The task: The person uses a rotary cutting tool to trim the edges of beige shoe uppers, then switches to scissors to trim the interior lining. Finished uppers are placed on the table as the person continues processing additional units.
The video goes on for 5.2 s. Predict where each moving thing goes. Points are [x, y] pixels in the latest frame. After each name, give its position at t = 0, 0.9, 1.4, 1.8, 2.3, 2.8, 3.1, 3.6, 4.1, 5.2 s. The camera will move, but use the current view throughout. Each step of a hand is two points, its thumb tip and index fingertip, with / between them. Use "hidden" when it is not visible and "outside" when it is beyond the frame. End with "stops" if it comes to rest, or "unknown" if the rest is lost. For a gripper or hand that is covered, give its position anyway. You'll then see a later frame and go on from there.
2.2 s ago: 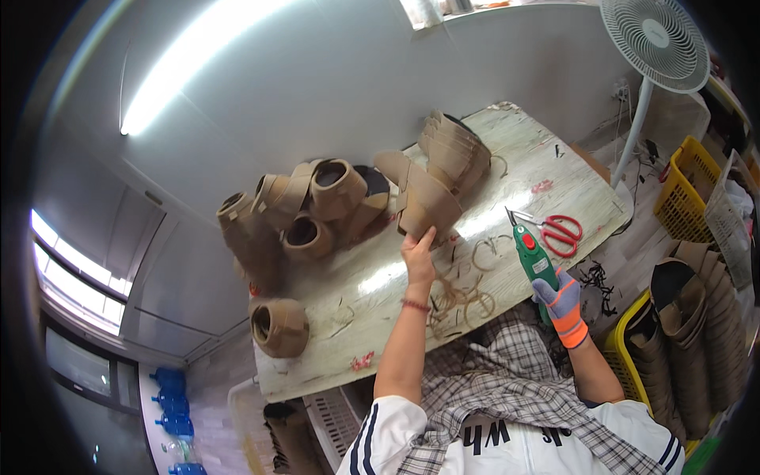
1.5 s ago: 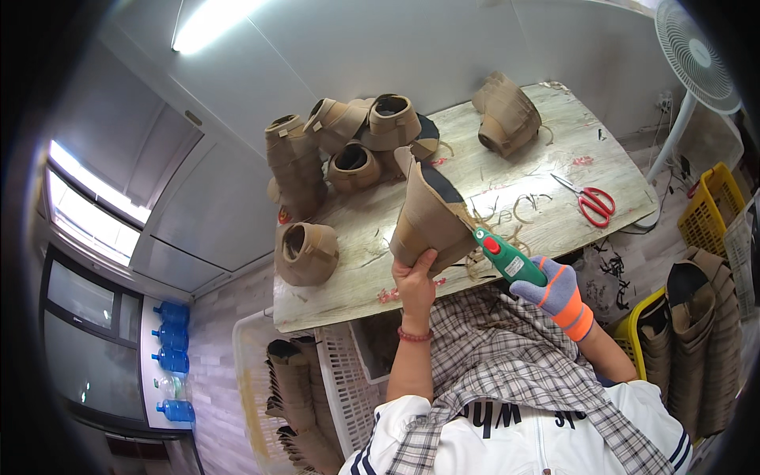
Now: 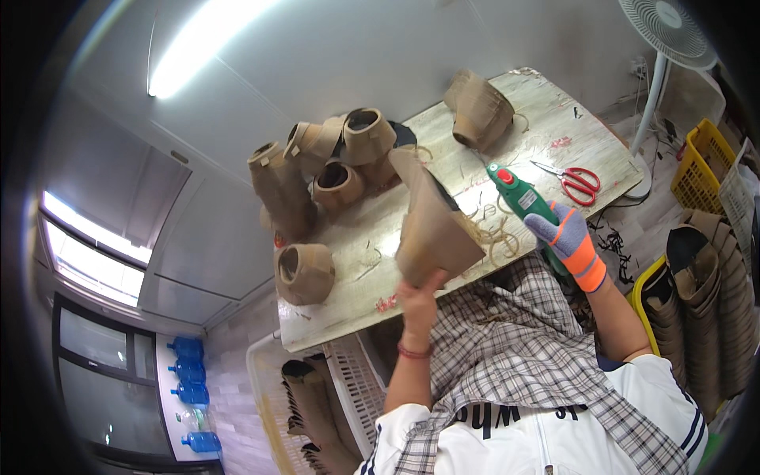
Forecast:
green electric cutter: [525, 201] [504, 246] [486, 256] [475, 249] [520, 219] [566, 195] [565, 199] [538, 212] [491, 246] [477, 272]
beige shoe upper: [433, 228] [393, 245] [399, 241] [387, 238] [304, 269] [297, 269] stops
beige shoe upper: [480, 116] [480, 116] [480, 116] [480, 116] [480, 116] [480, 116] [478, 111] [447, 176] [364, 257] [380, 251]
beige shoe upper: hidden hidden hidden hidden hidden hidden hidden [464, 150] [456, 173] [456, 173]
left hand: [434, 272]/[432, 263] [342, 262]/[348, 251] [353, 256]/[362, 240] [382, 260]/[377, 248] [292, 259]/[278, 258] [471, 158]/[457, 158] [481, 138]/[470, 134] [431, 205]/[424, 189] [315, 279]/[320, 263] [336, 277]/[343, 255]
right hand: [523, 221]/[533, 223] [512, 273]/[521, 243] [495, 286]/[501, 252] [484, 279]/[491, 246] [521, 244]/[527, 226] [561, 215]/[567, 208] [560, 220]/[566, 214] [536, 235]/[545, 224] [498, 272]/[509, 240] [489, 301]/[493, 264]

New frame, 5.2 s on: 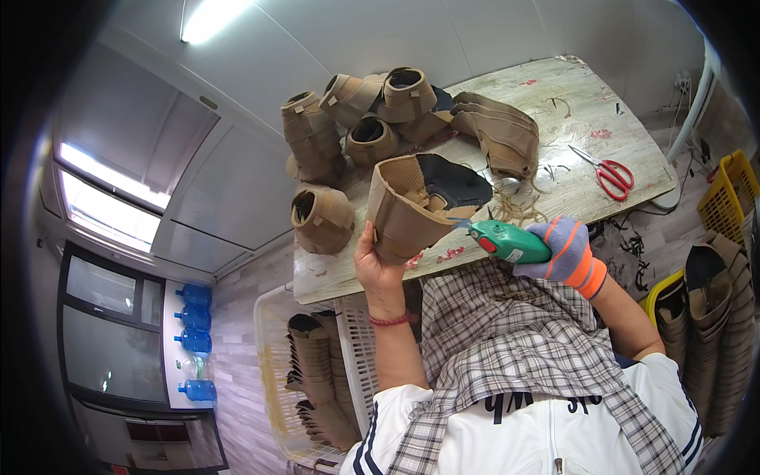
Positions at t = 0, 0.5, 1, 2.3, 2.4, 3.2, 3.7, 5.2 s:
green electric cutter: [509, 242] [493, 243] [492, 221] [609, 180] [609, 180] [572, 195] [525, 215] [496, 259]
beige shoe upper: [418, 204] [400, 200] [390, 193] [315, 212] stops
beige shoe upper: [503, 141] [503, 141] [503, 141] [506, 148] [505, 146] [452, 173] [373, 210] [397, 233]
left hand: [365, 227]/[376, 206] [384, 246]/[374, 221] [430, 252]/[427, 244] [506, 182]/[501, 178] [520, 175]/[513, 172] [445, 185]/[435, 169] [321, 231]/[326, 214] [338, 251]/[347, 232]
right hand: [516, 274]/[526, 237] [499, 279]/[508, 239] [495, 255]/[506, 227] [606, 193]/[604, 199] [607, 194]/[605, 200] [568, 215]/[577, 214] [527, 243]/[542, 213] [506, 288]/[510, 250]

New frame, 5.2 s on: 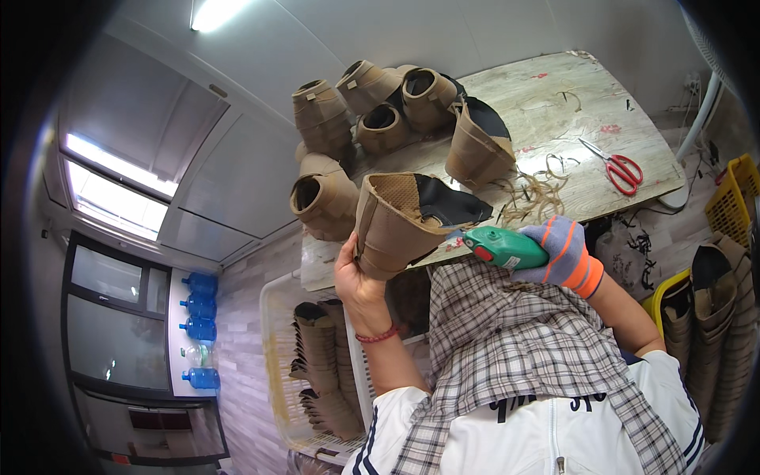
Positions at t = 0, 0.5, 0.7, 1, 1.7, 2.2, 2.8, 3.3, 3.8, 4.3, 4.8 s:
green electric cutter: [505, 248] [492, 248] [497, 236] [541, 212] [574, 189] [548, 211] [553, 194] [562, 188] [581, 168] [547, 212] [543, 214]
beige shoe upper: [406, 220] [364, 217] [349, 211] [269, 192] [329, 185] stops
beige shoe upper: [479, 146] [479, 146] [479, 146] [479, 146] [495, 142] [489, 159] [490, 145] [479, 148] [487, 175] [423, 204] [434, 203]
beige shoe upper: hidden hidden hidden hidden hidden [511, 130] [510, 123] [501, 109] [505, 144] [447, 177] [457, 177]
left hand: [347, 238]/[356, 218] [361, 262]/[340, 229] [378, 259]/[363, 237] [313, 217]/[304, 208] [486, 168]/[482, 164] [441, 192]/[448, 176] [480, 209]/[476, 197] [483, 226]/[479, 215] [432, 211]/[436, 190] [361, 210]/[373, 198] [373, 211]/[384, 200]
right hand: [513, 278]/[519, 240] [500, 286]/[503, 246] [501, 276]/[508, 233] [543, 247]/[548, 216] [568, 211]/[579, 204] [545, 238]/[562, 219] [550, 218]/[558, 214] [561, 205]/[567, 217] [579, 188]/[584, 188] [554, 240]/[565, 210] [547, 242]/[560, 215]

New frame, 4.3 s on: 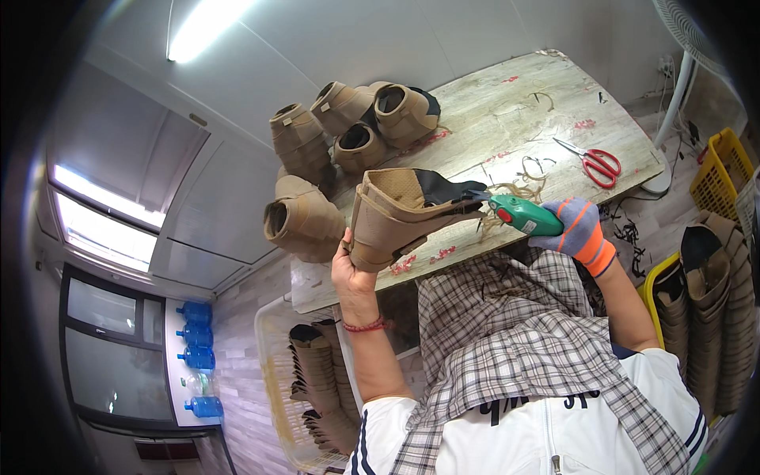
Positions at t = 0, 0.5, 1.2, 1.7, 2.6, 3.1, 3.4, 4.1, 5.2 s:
green electric cutter: [525, 216] [521, 219] [492, 233] [488, 217] [507, 204] [519, 201] [517, 212] [503, 226] [511, 209]
beige shoe upper: [398, 222] [408, 220] [395, 215] [394, 209] [341, 210] [377, 196] [386, 193] [406, 191] [418, 161]
beige shoe upper: [418, 194] [428, 193] [414, 177] [409, 172] [423, 219] stops
left hand: [342, 232]/[352, 219] [354, 231]/[363, 220] [353, 242]/[365, 220] [385, 251]/[376, 231] [316, 230]/[313, 216] [322, 213]/[331, 197] [329, 208]/[339, 192] [346, 196]/[359, 182] [374, 204]/[375, 180]
right hand: [534, 243]/[542, 212] [528, 246]/[538, 217] [499, 266]/[508, 231] [495, 247]/[502, 222] [508, 231]/[524, 212] [523, 231]/[540, 199] [524, 243]/[536, 209] [511, 257]/[522, 222] [516, 242]/[525, 209]

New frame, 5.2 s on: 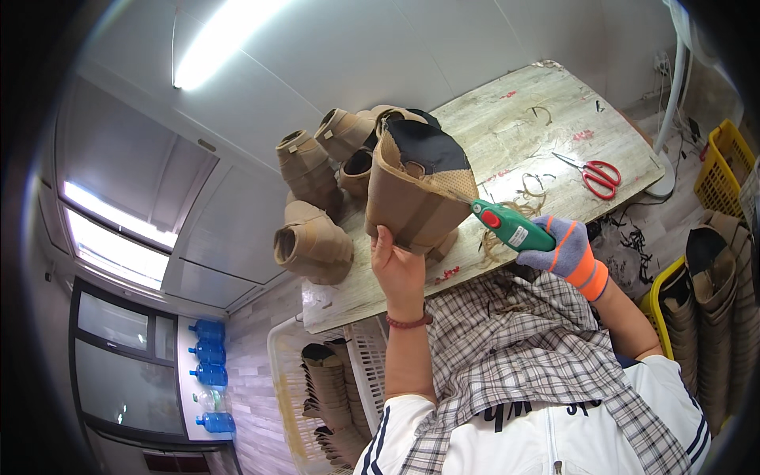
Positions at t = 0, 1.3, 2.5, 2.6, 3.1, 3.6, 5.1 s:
green electric cutter: [512, 229] [540, 181] [557, 179] [557, 178] [557, 181] [583, 167] [536, 177]
red-handled scissors: [594, 176] [594, 176] [594, 176] [594, 176] [594, 176] [594, 176] [586, 220]
beige shoe upper: [418, 188] [434, 189] [427, 79] [454, 82] [473, 126] stops
beige shoe upper: [443, 246] hidden [461, 84] [483, 93] hidden hidden hidden
pile of beige trimming scraps: [505, 228] [505, 228] [505, 228] [505, 228] [505, 228] [533, 229] hidden
left hand: [379, 229]/[380, 206] [453, 264]/[456, 248] [435, 121]/[428, 112] [455, 118]/[449, 111] [433, 182]/[414, 161] [550, 224]/[541, 187] [363, 320]/[368, 319]
right hand: [517, 261]/[526, 228] [541, 198]/[543, 207] [566, 201]/[579, 179] [573, 193]/[583, 173] [577, 221]/[583, 190] [595, 197]/[601, 175] [582, 228]/[582, 222]

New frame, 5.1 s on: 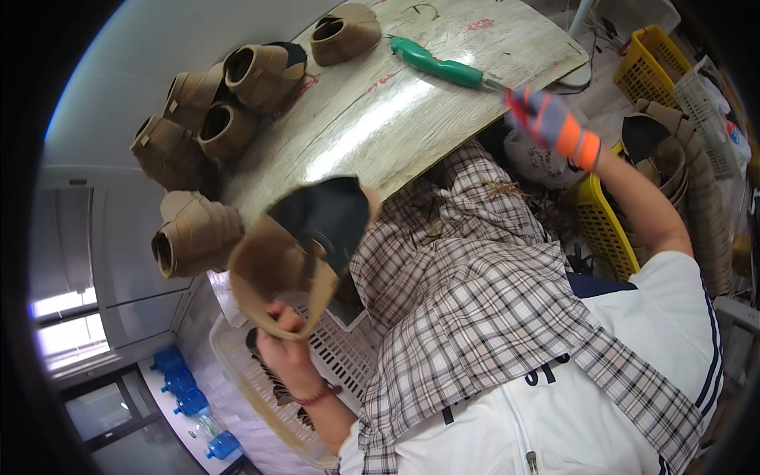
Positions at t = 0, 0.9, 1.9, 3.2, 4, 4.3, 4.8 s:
red-handled scissors: [518, 107] [400, 245] [402, 234] [376, 239] [413, 266] [413, 272] [403, 274]
beige shoe upper: [299, 252] [398, 260] [402, 268] [402, 268] [400, 280] stops
left hand: [262, 312]/[265, 309] [358, 301]/[363, 282] [360, 276]/[363, 261] [356, 279]/[364, 258] [380, 305]/[374, 300] [385, 308]/[378, 303] [389, 313]/[389, 300]
right hand: [508, 115]/[507, 107] [452, 220]/[434, 206] [453, 208]/[438, 194] [422, 219]/[412, 204] [457, 254]/[448, 236] [457, 263]/[450, 244] [446, 261]/[437, 247]

